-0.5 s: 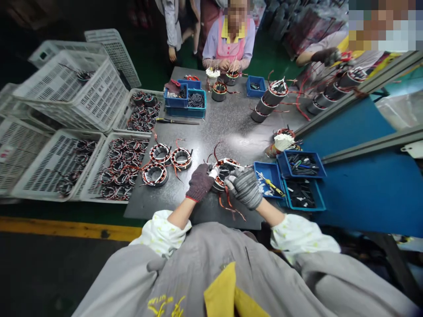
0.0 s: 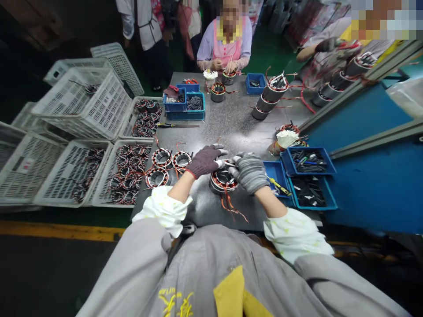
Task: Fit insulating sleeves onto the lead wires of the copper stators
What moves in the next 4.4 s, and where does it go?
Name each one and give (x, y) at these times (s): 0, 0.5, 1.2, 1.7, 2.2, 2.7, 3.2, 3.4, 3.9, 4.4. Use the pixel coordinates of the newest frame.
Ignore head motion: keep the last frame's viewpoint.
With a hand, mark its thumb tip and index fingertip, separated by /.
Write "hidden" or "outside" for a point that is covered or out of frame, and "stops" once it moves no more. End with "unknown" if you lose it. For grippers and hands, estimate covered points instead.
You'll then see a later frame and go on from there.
copper-wound stator: (225, 175) (226, 174) (223, 174) (227, 174) (227, 173) (234, 170) (228, 171) stops
black insulating sleeve: hidden hidden hidden hidden hidden hidden hidden (292, 180) (244, 164) (240, 167)
left hand: (221, 163)/(227, 157) (215, 170)/(212, 163) (218, 168)/(221, 159) (215, 166)/(217, 155) (216, 167)/(217, 154) (247, 167)/(247, 163) (232, 163)/(231, 159) (231, 164)/(230, 162) (228, 163)/(227, 160) (229, 159)/(226, 158)
right hand: (232, 165)/(233, 163) (225, 166)/(227, 162) (224, 163)/(225, 154) (258, 148)/(253, 157) (263, 144)/(249, 153) (266, 193)/(264, 194) (306, 191)/(305, 192) (294, 180)/(289, 179) (251, 162)/(246, 161) (300, 179)/(297, 181)

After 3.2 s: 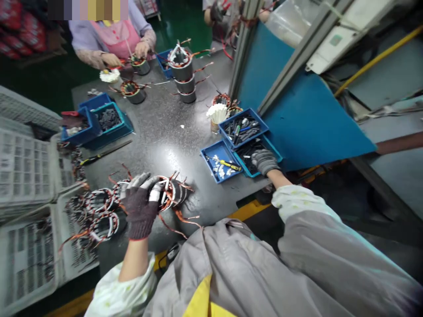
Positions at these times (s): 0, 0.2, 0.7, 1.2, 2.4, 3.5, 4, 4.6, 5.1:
black insulating sleeve: hidden (236, 160) (176, 174) (178, 177) (178, 177) (178, 177) (178, 177) (178, 177) hidden
right hand: (255, 161)/(255, 161) (235, 161)/(233, 160) (178, 172)/(176, 171) (242, 155)/(243, 156) (179, 175)/(177, 178) (263, 153)/(263, 154) (196, 179)/(195, 180) (187, 184)/(185, 184) (129, 168)/(129, 165)

